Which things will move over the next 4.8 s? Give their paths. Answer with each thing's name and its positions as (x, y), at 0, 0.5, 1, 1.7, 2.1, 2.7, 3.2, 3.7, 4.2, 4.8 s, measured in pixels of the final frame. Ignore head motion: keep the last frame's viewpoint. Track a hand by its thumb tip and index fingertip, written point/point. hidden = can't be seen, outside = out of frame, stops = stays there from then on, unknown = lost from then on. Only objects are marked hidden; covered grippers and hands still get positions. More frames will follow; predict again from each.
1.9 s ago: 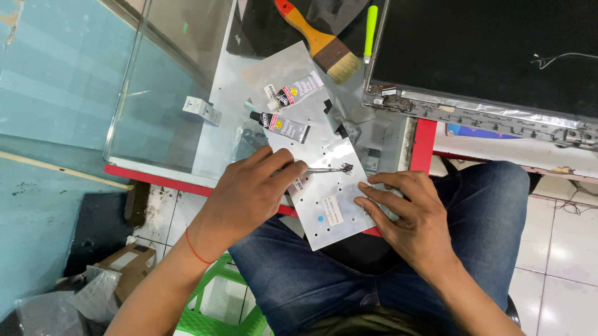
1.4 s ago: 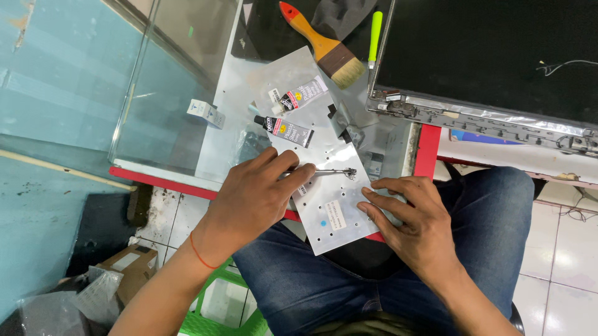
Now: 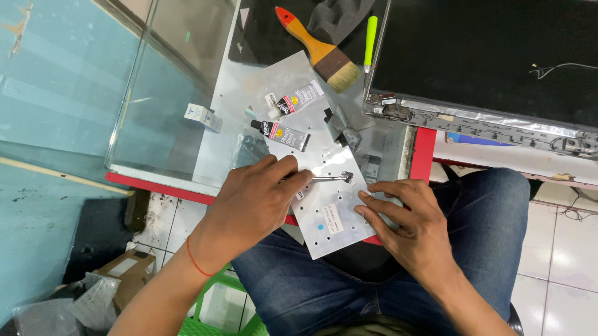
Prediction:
left hand: (287, 185)/(308, 174) (275, 190)/(301, 178) (286, 182)/(308, 171) (289, 193)/(307, 178) (282, 193)/(306, 176) (285, 190)/(310, 177) (284, 184)/(305, 175) (282, 181)/(300, 183) (281, 193)/(304, 181) (281, 190)/(304, 179)

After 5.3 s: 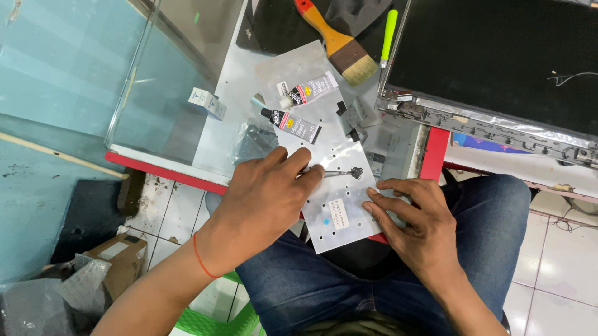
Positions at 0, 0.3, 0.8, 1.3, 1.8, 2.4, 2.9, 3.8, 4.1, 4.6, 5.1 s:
left hand: (289, 182)/(310, 177) (288, 178)/(304, 183) (293, 174)/(306, 184) (287, 185)/(310, 180) (290, 178)/(310, 179) (300, 177)/(309, 183) (300, 176)/(313, 175) (284, 189)/(307, 181) (284, 190)/(309, 179) (284, 192)/(307, 182) (286, 186)/(311, 178)

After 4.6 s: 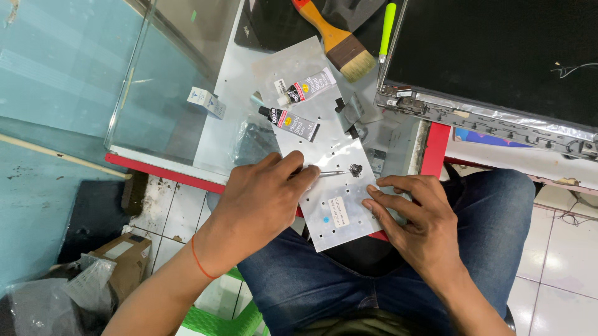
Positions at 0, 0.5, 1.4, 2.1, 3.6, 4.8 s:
metal tweezers: (321, 174) (328, 171) (331, 168) (329, 168) (331, 168) outside
left hand: (283, 190)/(305, 179) (285, 183)/(310, 175) (302, 174)/(320, 166) (297, 170)/(303, 182) (297, 175)/(312, 172) outside
right hand: (367, 202)/(369, 191) (367, 201)/(369, 191) (367, 200)/(371, 191) (367, 201)/(369, 193) (366, 201)/(369, 192) (569, 208)/(549, 205)

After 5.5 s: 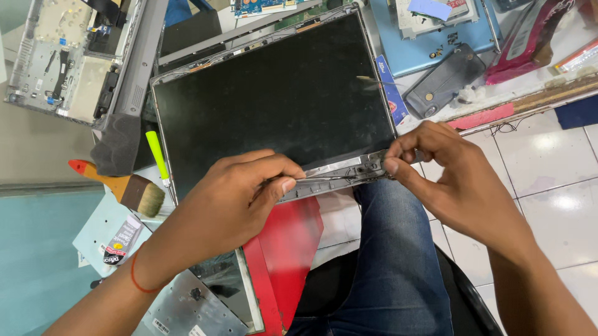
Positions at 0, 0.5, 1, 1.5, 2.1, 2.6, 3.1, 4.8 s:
metal tweezers: (306, 179) (333, 160) (337, 159) (332, 135) (341, 126) (342, 127) (335, 122) outside
thin black antenna wire: (394, 88) (469, 172) (469, 171) (470, 170) (471, 173) (472, 171) (472, 171) hidden
left hand: (289, 179)/(301, 183) (306, 158)/(325, 161) (310, 155)/(324, 159) (325, 126)/(320, 160) (358, 135)/(338, 172) (352, 135)/(333, 180) (341, 123)/(330, 168) outside
right hand: (386, 163)/(391, 168) (407, 172)/(408, 173) stops

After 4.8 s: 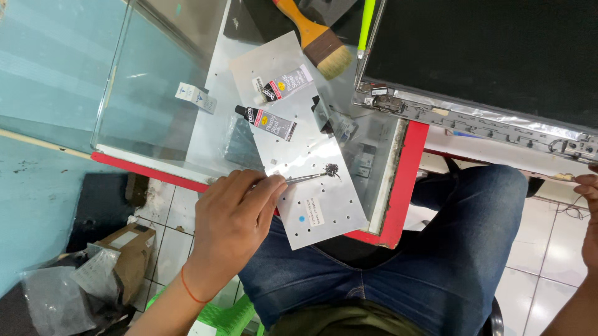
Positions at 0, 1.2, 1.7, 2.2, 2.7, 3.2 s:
metal tweezers: (292, 179) (328, 178) outside (593, 123) outside outside
left hand: (279, 183)/(278, 181) (314, 178)/(318, 176) outside (573, 107)/(563, 123) outside outside

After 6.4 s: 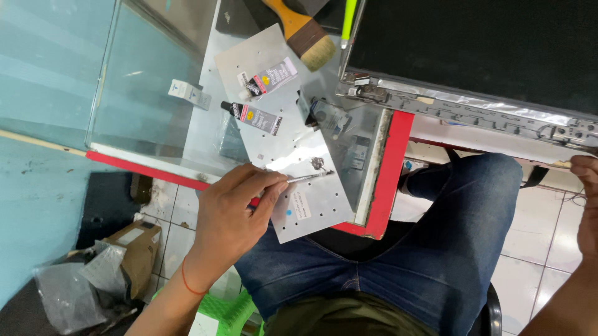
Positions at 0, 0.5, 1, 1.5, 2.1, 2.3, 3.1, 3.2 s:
metal tweezers: (292, 179) (575, 125) outside outside outside outside hidden hidden
thin black antenna wire: (572, 196) outside outside outside outside outside stops
left hand: (280, 181)/(284, 182) (521, 114)/(561, 122) (563, 80)/(591, 102) outside outside outside outside/(587, 138) outside/(593, 134)
right hand: (595, 188)/(575, 166) outside outside outside outside outside outside outside

